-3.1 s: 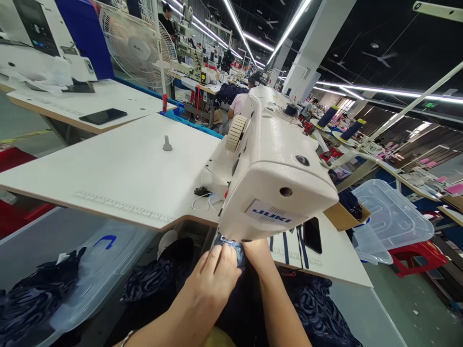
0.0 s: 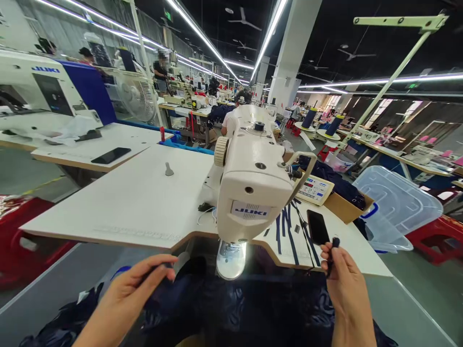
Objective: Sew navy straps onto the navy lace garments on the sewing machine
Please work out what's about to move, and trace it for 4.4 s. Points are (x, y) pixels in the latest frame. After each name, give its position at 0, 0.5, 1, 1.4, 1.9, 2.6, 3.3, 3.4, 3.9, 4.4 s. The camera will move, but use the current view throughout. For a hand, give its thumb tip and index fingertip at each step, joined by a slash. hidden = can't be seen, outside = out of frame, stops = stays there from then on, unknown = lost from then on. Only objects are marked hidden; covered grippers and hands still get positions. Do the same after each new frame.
navy lace garment: (224, 308) (237, 313) (238, 319) (232, 338) (235, 317) (233, 315) (237, 313) (235, 303) (239, 293) (245, 284)
navy strap with metal slider: (333, 253) (236, 279) (238, 285) (241, 303) (248, 287) (263, 295) (259, 280) (255, 261) (246, 248) hidden
left hand: (168, 265)/(170, 262) (234, 286)/(233, 279) (228, 297)/(233, 300) (231, 319)/(235, 329) (231, 297)/(223, 301) (228, 295)/(230, 302) (234, 298)/(232, 295) (227, 291)/(226, 275) (221, 287)/(241, 273) (236, 272)/(242, 257)
right hand: (333, 250)/(329, 250) (243, 284)/(240, 282) (243, 289)/(236, 287) (243, 287)/(241, 296) (243, 289)/(243, 282) (239, 299)/(243, 302) (240, 289)/(242, 286) (242, 269)/(242, 270) (245, 252)/(245, 249) unknown

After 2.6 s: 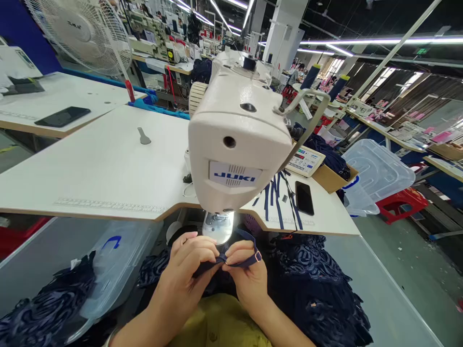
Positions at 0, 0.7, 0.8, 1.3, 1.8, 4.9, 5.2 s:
navy lace garment: (217, 278) (221, 276) (219, 267) (224, 257) (229, 250) hidden hidden
navy lace garment: hidden hidden hidden hidden hidden (233, 271) (233, 260)
navy strap with metal slider: (247, 258) (244, 246) (240, 229) (232, 217) hidden hidden hidden
left hand: (212, 261)/(213, 268) (218, 263)/(216, 260) (212, 257)/(210, 243) (206, 253)/(227, 240) (221, 240)/(227, 226) (218, 279)/(217, 278) (223, 268)/(221, 275)
right hand: (224, 264)/(227, 266) (225, 255)/(226, 253) (227, 237)/(228, 237) (230, 221)/(231, 218) unknown

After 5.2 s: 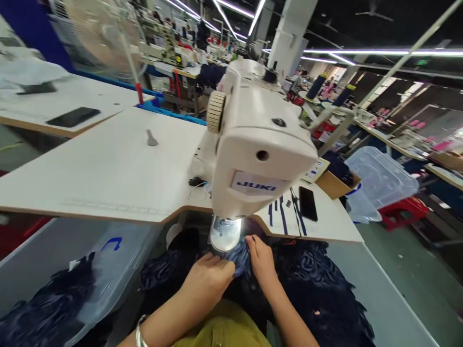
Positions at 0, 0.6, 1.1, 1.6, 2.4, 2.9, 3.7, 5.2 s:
navy lace garment: (239, 265) (239, 273) (231, 288) (241, 264) (238, 247) (239, 246) (238, 247) (236, 255)
left hand: (229, 273)/(227, 280) (235, 270)/(238, 270) (223, 258)/(213, 271) (222, 258)/(237, 241) (221, 239)/(232, 225) (219, 238)/(230, 225) (219, 238)/(228, 225) (217, 252)/(232, 232)
right hand: (248, 236)/(248, 250) (247, 246)/(239, 248) (236, 265)/(223, 258) (240, 236)/(234, 229) (243, 218)/(244, 218) (244, 219)/(246, 221) (240, 218)/(244, 221) (242, 220)/(241, 218)

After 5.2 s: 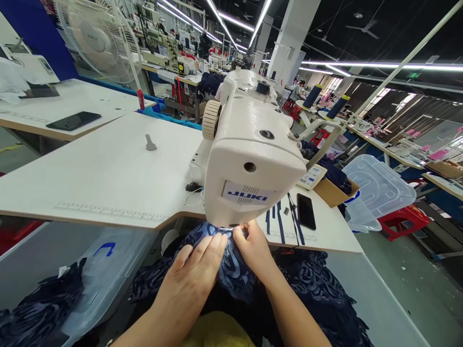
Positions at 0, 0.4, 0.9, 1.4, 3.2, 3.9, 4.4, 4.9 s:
navy lace garment: (230, 265) (229, 264) (230, 264) (226, 264) (219, 279) (214, 273) (213, 277) (212, 278)
navy strap: hidden hidden hidden hidden (278, 215) (252, 227) (252, 226) (255, 228)
left hand: (210, 262)/(226, 241) (209, 261)/(226, 240) (210, 260)/(226, 242) (208, 259)/(222, 239) (215, 249)/(217, 241) (218, 264)/(230, 252) (218, 262)/(230, 252) (216, 261)/(225, 250)
right hand: (237, 228)/(236, 226) (237, 228)/(236, 227) (237, 229)/(236, 228) (235, 229)/(235, 231) (280, 223)/(281, 225) (248, 227)/(239, 231) (234, 237)/(235, 232) (242, 235)/(245, 239)

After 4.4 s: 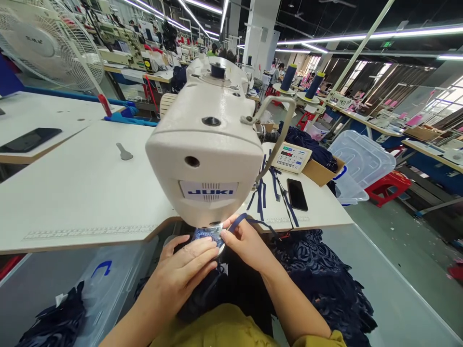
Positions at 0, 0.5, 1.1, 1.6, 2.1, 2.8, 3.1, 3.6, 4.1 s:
navy lace garment: (205, 278) (204, 279) (205, 280) (207, 280) (207, 277) (213, 281) stops
left hand: (209, 262)/(219, 250) (207, 262)/(215, 248) (207, 262)/(218, 251) (207, 265)/(216, 250) (210, 261)/(221, 249) (215, 251)/(222, 237) (217, 249)/(223, 235) (217, 249)/(223, 235) (214, 251)/(215, 236)
right hand: (223, 234)/(224, 229) (230, 231)/(235, 234) (221, 235)/(226, 233) (222, 234)/(227, 232) (224, 223)/(227, 222) (219, 209)/(214, 210) (217, 210)/(213, 208) stops

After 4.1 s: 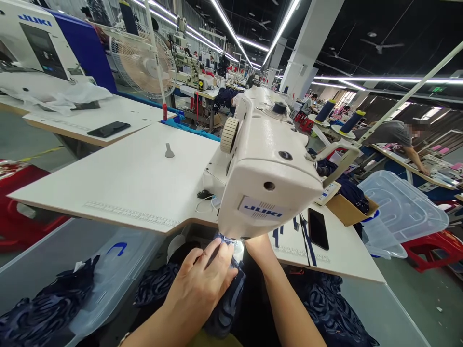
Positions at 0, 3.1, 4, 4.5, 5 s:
navy lace garment: (229, 294) (225, 291) (225, 274) (234, 282) (236, 281)
left hand: (235, 264)/(238, 249) (214, 265)/(213, 255) (227, 297)/(234, 278) (231, 267)/(243, 254) (233, 264)/(243, 250)
right hand: (239, 225)/(235, 222) (229, 259)/(227, 264) (237, 249)/(233, 246) (247, 243)/(248, 243) (247, 241)/(248, 241)

